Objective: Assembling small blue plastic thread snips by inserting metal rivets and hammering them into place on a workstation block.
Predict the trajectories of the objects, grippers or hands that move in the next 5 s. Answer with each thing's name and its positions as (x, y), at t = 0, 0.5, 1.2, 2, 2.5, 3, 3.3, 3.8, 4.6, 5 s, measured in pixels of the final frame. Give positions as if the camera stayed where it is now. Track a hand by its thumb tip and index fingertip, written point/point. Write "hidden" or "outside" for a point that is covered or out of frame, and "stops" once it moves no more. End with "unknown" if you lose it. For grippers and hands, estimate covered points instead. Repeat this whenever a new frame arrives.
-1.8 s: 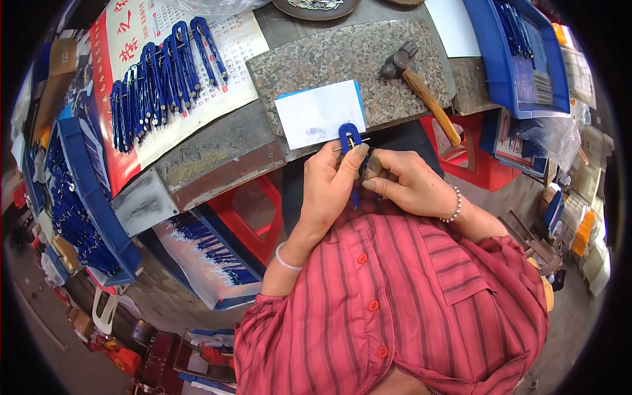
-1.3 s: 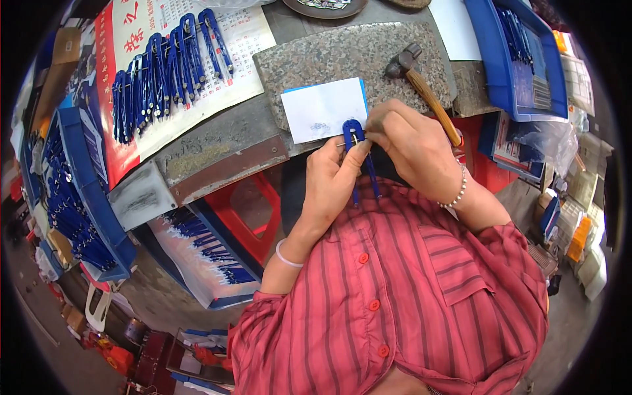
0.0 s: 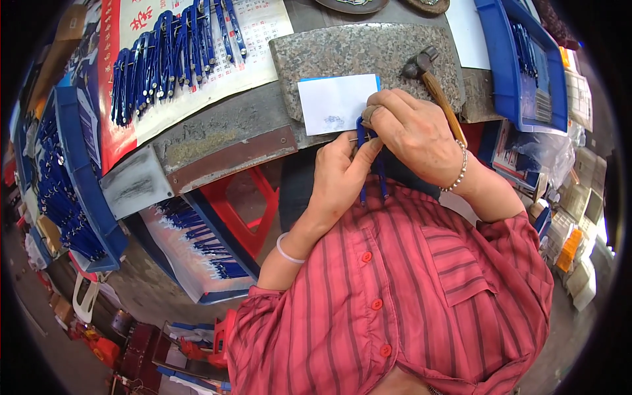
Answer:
right hand: (381, 132)/(377, 118) (384, 137)/(376, 121) (384, 129)/(379, 117) (380, 129)/(374, 116) (391, 109)/(390, 101) (388, 119)/(385, 111) (377, 123)/(378, 114) stops

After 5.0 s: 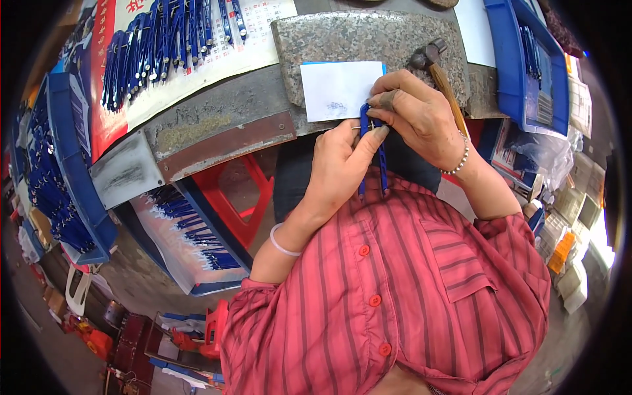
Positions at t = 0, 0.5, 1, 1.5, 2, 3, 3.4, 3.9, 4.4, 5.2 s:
right hand: (380, 112)/(380, 104) (378, 113)/(375, 103) (392, 155)/(395, 150) (380, 170)/(384, 166) (378, 170)/(383, 166) (380, 114)/(379, 103) (379, 116)/(377, 104) (380, 113)/(378, 101) (402, 99)/(398, 88) (378, 114)/(378, 103)

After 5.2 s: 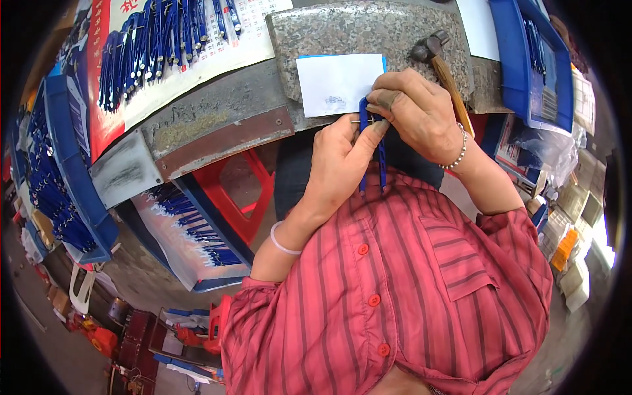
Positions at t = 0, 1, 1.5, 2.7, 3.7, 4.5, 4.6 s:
right hand: (378, 108)/(378, 97) (403, 95)/(395, 79) (380, 107)/(382, 94) (380, 106)/(380, 97) (385, 108)/(382, 94) (410, 82)/(411, 74) (410, 81)/(409, 71)

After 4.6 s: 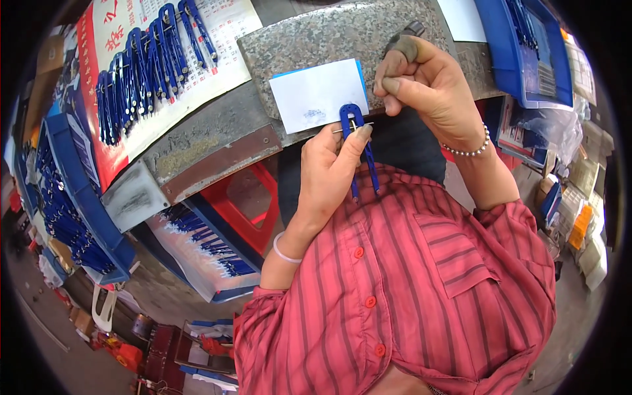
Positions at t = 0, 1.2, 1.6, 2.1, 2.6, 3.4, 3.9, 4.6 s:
left hand: (366, 129)/(363, 140) (355, 133)/(358, 136) (353, 133)/(355, 133) (352, 136)/(352, 135) (354, 137)/(348, 136) (353, 135)/(348, 139) (362, 132)/(356, 142) (364, 128)/(359, 140)
right hand: (385, 81)/(384, 71) (370, 178)/(375, 170) (364, 179)/(373, 168) (366, 176)/(370, 168) (365, 173)/(368, 165) (366, 171)/(369, 164) (379, 169)/(383, 162) (399, 108)/(392, 127)

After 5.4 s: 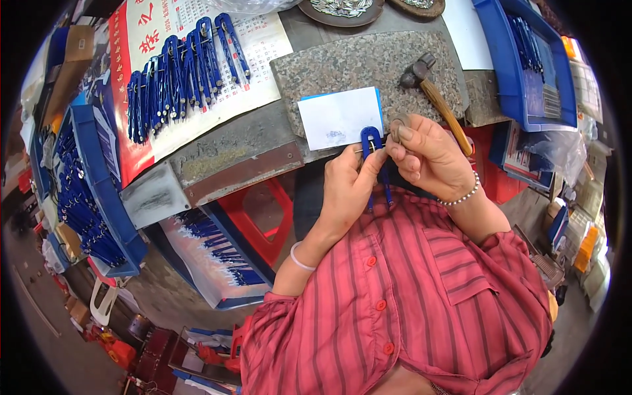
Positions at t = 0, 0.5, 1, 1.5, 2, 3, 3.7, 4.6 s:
right hand: (404, 125)/(397, 132) (405, 145)/(396, 134) (385, 141)/(391, 130) (383, 138)/(379, 127) (381, 139)/(378, 126) (397, 119)/(389, 110) (389, 123)/(388, 114) (392, 133)/(392, 127)

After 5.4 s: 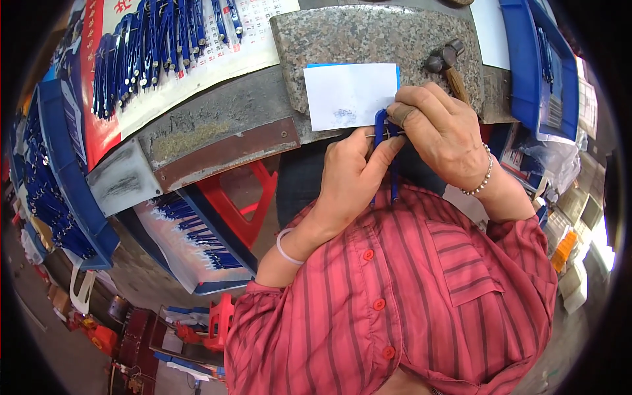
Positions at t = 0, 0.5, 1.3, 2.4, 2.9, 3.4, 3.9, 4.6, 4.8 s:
blue plastic thread snips: (384, 134) (384, 134) (386, 133) (384, 130) (380, 129) (380, 127) (380, 134) (383, 150) (258, 114)
wooden-handled hammer: (456, 84) (456, 84) (456, 84) (475, 166) (494, 190) (433, 139) (476, 107) (513, 103) (513, 103)
left hand: (397, 140)/(383, 150) (397, 140)/(383, 151) (397, 141)/(385, 149) (397, 134)/(381, 150) (394, 134)/(379, 152) (397, 137)/(385, 148) (395, 140)/(382, 148) (392, 159)/(387, 154) (268, 115)/(272, 107)
right hand: (406, 123)/(399, 107) (401, 127)/(397, 110) (410, 122)/(407, 101) (440, 169)/(438, 124) (447, 174)/(448, 124) (426, 155)/(423, 117) (461, 113)/(465, 82) (424, 108)/(415, 69) (425, 99)/(427, 74)

